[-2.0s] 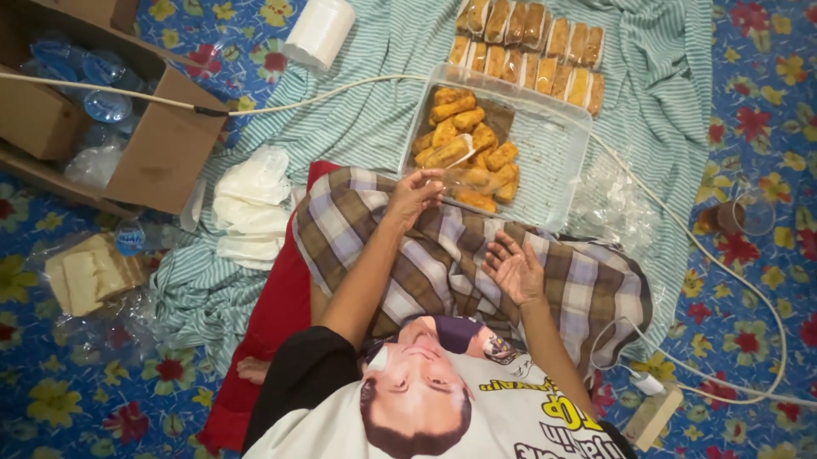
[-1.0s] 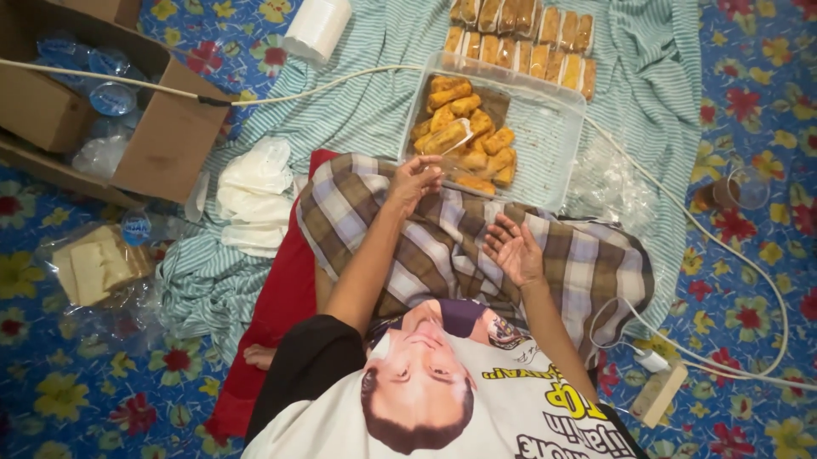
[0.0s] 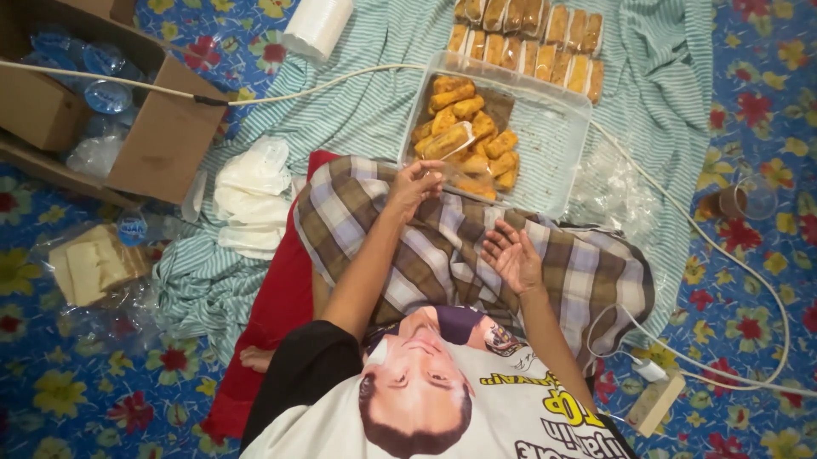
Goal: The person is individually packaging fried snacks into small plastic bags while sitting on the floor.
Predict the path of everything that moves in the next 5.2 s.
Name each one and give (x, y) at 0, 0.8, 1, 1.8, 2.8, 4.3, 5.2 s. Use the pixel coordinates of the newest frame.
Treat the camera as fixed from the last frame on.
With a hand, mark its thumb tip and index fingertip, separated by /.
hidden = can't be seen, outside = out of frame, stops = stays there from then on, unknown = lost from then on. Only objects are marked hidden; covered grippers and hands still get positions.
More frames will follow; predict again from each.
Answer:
small clear plastic bag: (458, 177) (458, 176) (459, 177) (459, 181) (466, 179) (507, 205) (524, 196)
left hand: (441, 176)/(441, 162) (442, 174)/(441, 161) (443, 175)/(442, 161) (442, 177)/(442, 164) (450, 176)/(450, 161) (494, 221)/(507, 193) (506, 212)/(514, 205)
right hand: (525, 230)/(498, 221) (524, 228)/(497, 218) (525, 229)/(498, 218) (523, 230)/(499, 221) (527, 223)/(499, 212) (603, 186)/(580, 159) (572, 168)/(535, 148)

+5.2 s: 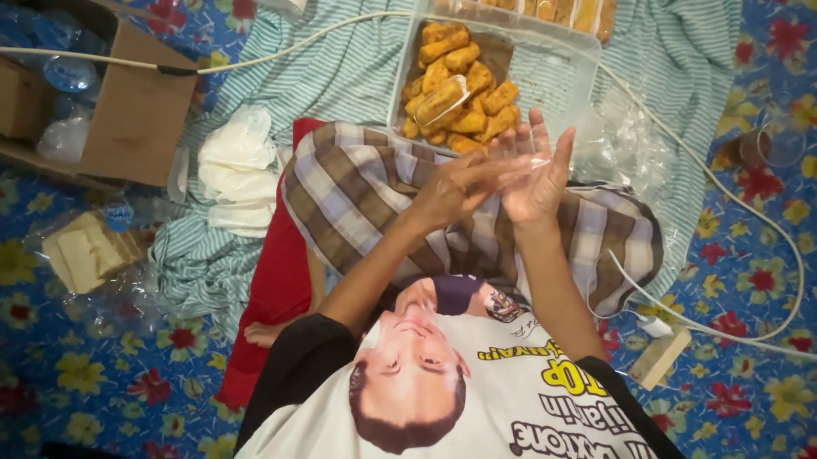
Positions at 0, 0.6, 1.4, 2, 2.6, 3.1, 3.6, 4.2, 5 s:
small clear plastic bag: (521, 168) (539, 158) (552, 160) (563, 168) (577, 166) (569, 170) (559, 169) (556, 150) (542, 160)
fried snack on white paper liner: (440, 101) (445, 92) (446, 94) (446, 100) (484, 145) (504, 179) (521, 171) (533, 160) (540, 161)
left hand: (500, 188)/(508, 180) (453, 115)/(437, 85) (446, 113)/(437, 92) (442, 116)/(436, 89) (475, 172)/(472, 139) (492, 198)/(501, 172) (511, 188)/(516, 161) (530, 174)/(527, 148) (511, 186)/(513, 166)
right hand: (574, 134)/(533, 111) (589, 130)/(557, 111) (600, 136)/(563, 121) (614, 152)/(572, 133) (647, 137)/(599, 106) (636, 143)/(587, 111) (601, 143)/(557, 114) (551, 145)/(558, 118) (535, 153)/(540, 120)

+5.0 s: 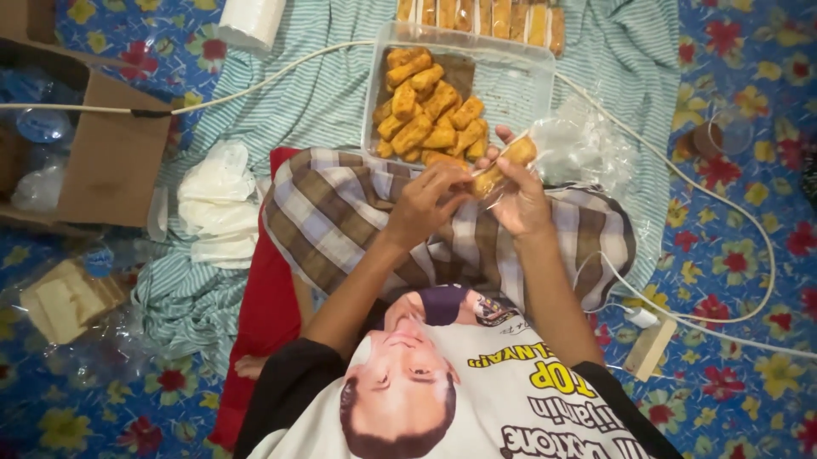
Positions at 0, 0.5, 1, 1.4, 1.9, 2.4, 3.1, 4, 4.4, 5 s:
small clear plastic bag: (506, 166) (502, 169) (504, 167) (504, 166) (510, 156) (505, 149) (507, 167) (464, 245) (464, 248) (458, 226)
fried snack on white paper liner: (504, 167) (508, 161) (511, 155) (508, 154) (513, 154) (508, 145) (513, 155) (460, 244) (460, 247) (453, 225)
left hand: (478, 193)/(477, 174) (471, 194)/(467, 174) (474, 192)/(475, 179) (476, 195)/(470, 204) (483, 188)/(471, 191) (481, 173)/(468, 178) (448, 177)/(434, 181) (472, 237)/(472, 223) (466, 234)/(464, 224) (447, 198)/(443, 197)
right hand: (499, 161)/(501, 130) (481, 176)/(484, 141) (476, 188)/(479, 155) (509, 176)/(493, 126) (507, 151)/(506, 127) (493, 149)/(497, 125) (503, 154)/(500, 135) (453, 267)/(445, 258) (462, 267)/(449, 248) (467, 238)/(468, 214)

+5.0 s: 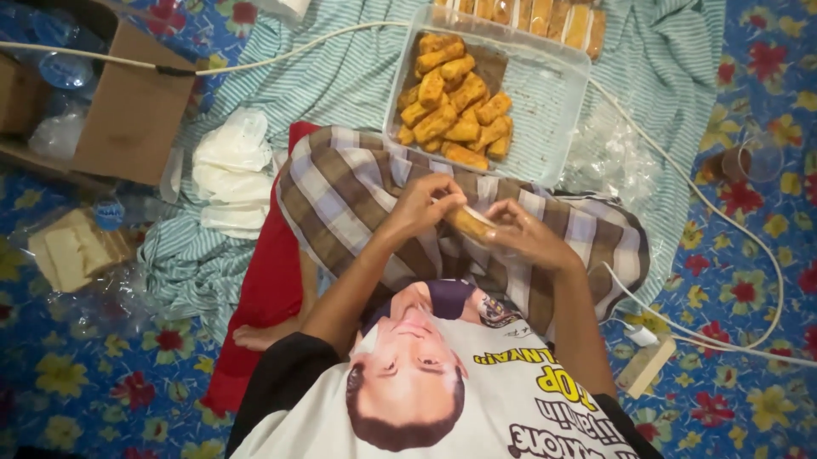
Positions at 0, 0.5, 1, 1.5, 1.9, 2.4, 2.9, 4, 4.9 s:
small clear plastic bag: (476, 227) (488, 188) (486, 199) (487, 208) (494, 204) (489, 212) (490, 200) (483, 218) (570, 145)
fried snack on white paper liner: (471, 224) (483, 186) (482, 198) (483, 206) (490, 204) (485, 210) (483, 200) (481, 216) (581, 137)
left hand: (468, 197)/(464, 196) (473, 152)/(465, 157) (463, 165)/(454, 168) (454, 173)/(457, 161) (443, 190)/(469, 145) (477, 229)/(484, 193) (472, 218)/(477, 182) (481, 235)/(487, 193) (495, 172)/(495, 145)
right hand: (484, 240)/(487, 215) (505, 186)/(514, 189) (506, 188)/(516, 202) (507, 204)/(520, 215) (521, 197)/(534, 209) (515, 202)/(525, 212) (520, 190)/(529, 211) (473, 249)/(480, 221) (596, 140)/(563, 130)

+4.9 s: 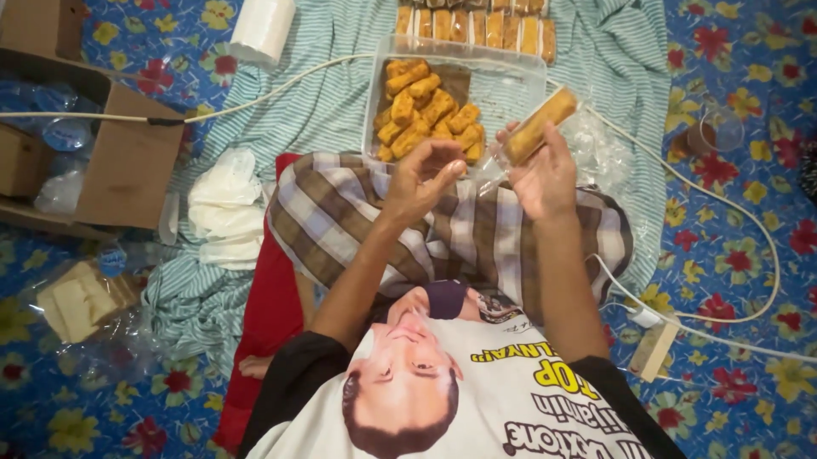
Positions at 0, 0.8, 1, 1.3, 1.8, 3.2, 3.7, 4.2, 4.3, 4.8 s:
small clear plastic bag: (531, 134) (543, 127) (536, 124) (534, 120) (533, 125) (535, 138) (544, 130) (551, 131) (556, 131) (546, 137)
fried snack on white paper liner: (540, 125) (547, 125) (540, 121) (536, 122) (535, 127) (539, 135) (547, 128) (556, 129) (560, 129) (549, 134)
left hand: (463, 165)/(460, 141) (473, 139)/(471, 130) (485, 146)/(477, 124) (478, 128)/(473, 113) (502, 157)/(502, 145) (502, 161)/(506, 161) (513, 168)/(503, 168) (493, 158)/(490, 161) (484, 156)/(482, 161) (499, 163)/(499, 151)
right hand: (554, 125)/(523, 122) (550, 128)/(536, 116) (523, 149)/(532, 115) (513, 152)/(530, 119) (512, 157)/(528, 126) (501, 164)/(530, 139) (509, 149)/(539, 128) (515, 151)/(545, 123) (518, 152)/(549, 123) (506, 161)/(538, 131)

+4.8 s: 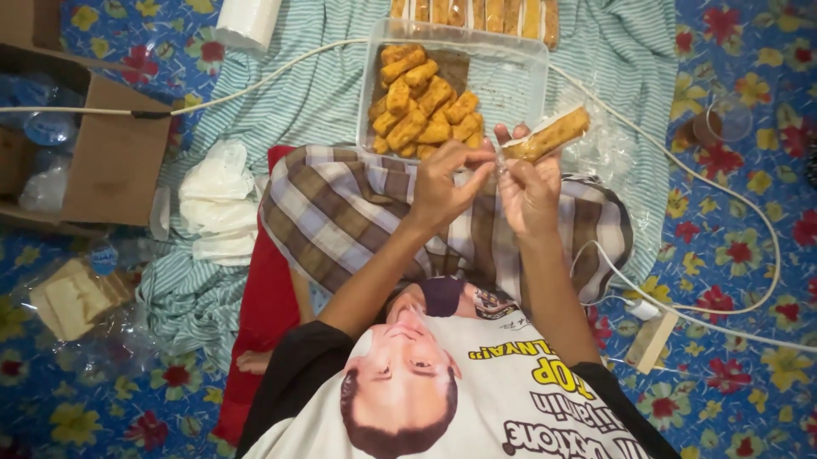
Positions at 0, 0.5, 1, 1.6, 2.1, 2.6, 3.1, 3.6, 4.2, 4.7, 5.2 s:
small clear plastic bag: (544, 138) (542, 140) (544, 135) (520, 138) (503, 154) (493, 166) (498, 187) (502, 197) stops
fried snack on white paper liner: (548, 135) (546, 139) (546, 133) (521, 138) (505, 154) (493, 166) (498, 187) (502, 197) stops
left hand: (495, 164)/(495, 153) (497, 170)/(500, 168) (509, 185)/(507, 170) (490, 176)/(490, 176) (482, 183)/(491, 169) (487, 198)/(487, 178) (413, 150)/(402, 140) (292, 146)/(282, 145) stops
right hand: (502, 162)/(536, 131) (501, 162)/(529, 132) (543, 134)/(532, 126) (521, 134)/(505, 135) (499, 157)/(488, 145) (484, 185)/(486, 162) (490, 200)/(493, 182) (495, 207)/(497, 196) (490, 206)/(489, 192) (488, 219)/(491, 196) (486, 217)/(492, 195)

